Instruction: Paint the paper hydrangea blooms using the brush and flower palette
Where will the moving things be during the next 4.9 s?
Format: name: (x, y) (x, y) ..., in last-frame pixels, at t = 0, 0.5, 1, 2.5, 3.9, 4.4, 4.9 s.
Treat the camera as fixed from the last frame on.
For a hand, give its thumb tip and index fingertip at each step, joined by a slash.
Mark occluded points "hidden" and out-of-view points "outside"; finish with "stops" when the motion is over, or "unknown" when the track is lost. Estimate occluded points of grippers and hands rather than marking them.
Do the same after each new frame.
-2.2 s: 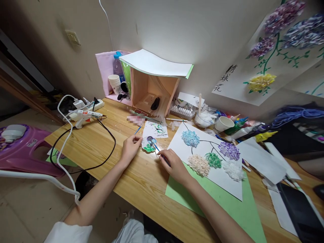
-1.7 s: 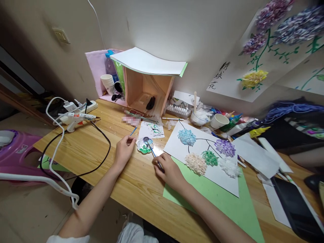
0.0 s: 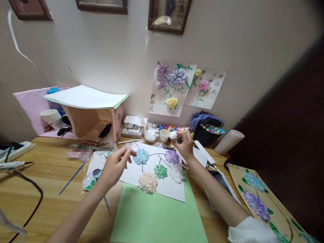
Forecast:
white paint bottle: (174, 135) (97, 155) (86, 159) (91, 163) (91, 161) (96, 157) (99, 144)
left hand: (133, 149)/(137, 154) (98, 153)/(104, 153) (89, 162)/(91, 156) (98, 165)/(98, 159) (96, 162)/(98, 154) (95, 163)/(97, 151) (106, 148)/(107, 143)
right hand: (171, 138)/(173, 135) (110, 155)/(102, 156) (83, 167)/(89, 160) (91, 165)/(92, 165) (92, 164)/(93, 162) (101, 151)/(102, 153) (101, 153)/(104, 150)

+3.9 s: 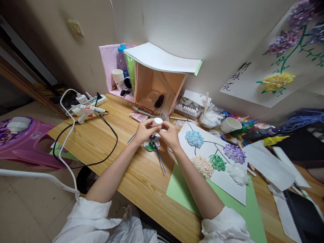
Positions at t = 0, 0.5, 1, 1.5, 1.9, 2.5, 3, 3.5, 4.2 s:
blue paintbrush: (159, 157) (159, 157) (159, 157) (159, 157) (159, 157) (159, 157) (157, 155) (166, 137) (166, 136)
white paint bottle: (157, 125) (161, 123) (169, 111) (183, 110) (179, 116) (177, 120) stops
left hand: (162, 127)/(160, 121) (160, 128)/(160, 117) (175, 117)/(172, 113) (189, 116)/(185, 113) (154, 120)/(152, 124) (147, 139)/(142, 141) (149, 137)/(144, 139) stops
right hand: (155, 128)/(155, 127) (164, 119)/(163, 121) (167, 120)/(166, 118) (178, 119)/(179, 117) (176, 122)/(177, 117) (171, 148)/(168, 143) (160, 157)/(158, 161) (168, 137)/(165, 141) (169, 134)/(166, 140)

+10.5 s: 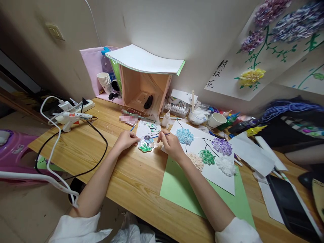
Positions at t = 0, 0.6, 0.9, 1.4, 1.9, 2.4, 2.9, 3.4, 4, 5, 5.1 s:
right hand: (160, 134)/(158, 141) (160, 135)/(158, 141) (160, 134)/(157, 140) (160, 134)/(157, 141) (160, 135)/(158, 141) (160, 137)/(159, 142) (161, 133)/(159, 140) (165, 128)/(161, 134) (166, 127)/(162, 134) (164, 131)/(161, 136) (165, 131)/(161, 135)

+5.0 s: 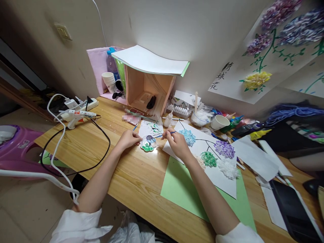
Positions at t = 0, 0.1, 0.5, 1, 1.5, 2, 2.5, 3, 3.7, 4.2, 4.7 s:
blue paintbrush: (165, 134) (166, 134) (163, 136) (164, 132) (149, 135) (154, 140) stops
green paint bottle: (232, 124) (232, 124) (232, 124) (232, 124) (232, 124) (232, 124) (232, 124) (232, 124) (235, 121) (215, 125) (150, 125)
left hand: (143, 140)/(141, 142) (143, 140)/(141, 142) (143, 139)/(141, 142) (141, 140)/(138, 142) (136, 138)/(131, 141) (134, 129)/(130, 134) (239, 137)/(217, 145) (251, 132)/(231, 144) (251, 125)/(232, 140) (187, 115)/(181, 121) (149, 128)/(151, 120)
right hand: (167, 131)/(163, 136) (167, 131)/(163, 135) (165, 135)/(162, 137) (163, 134)/(158, 134) (152, 147)/(150, 143) (181, 156)/(177, 159) (248, 141)/(241, 143) (247, 134)/(243, 132) (231, 123)/(235, 121) (213, 128)/(207, 118) (144, 133)/(147, 126)

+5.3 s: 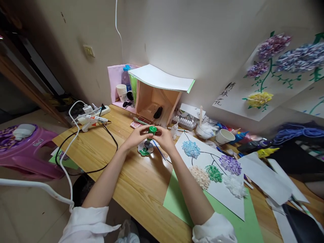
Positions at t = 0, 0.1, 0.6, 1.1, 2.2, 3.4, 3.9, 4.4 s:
blue paintbrush: (159, 151) (159, 151) (159, 151) (159, 151) (159, 151) (159, 151) (159, 151) (156, 145)
green paint bottle: (152, 131) (152, 131) (152, 133) (152, 133) (163, 128) (247, 135) (239, 141) (241, 140)
left hand: (154, 135)/(155, 126) (154, 135)/(155, 126) (153, 136)/(156, 128) (153, 136)/(155, 128) (134, 119)/(139, 119) (239, 162)/(227, 153) (154, 130)/(153, 137) (141, 141)/(136, 146)
right hand: (150, 135)/(149, 129) (150, 135)/(149, 129) (152, 135)/(151, 131) (152, 134)/(151, 132) (158, 128)/(164, 127) (238, 138)/(243, 135) (239, 141)/(243, 139) (161, 154)/(161, 152)

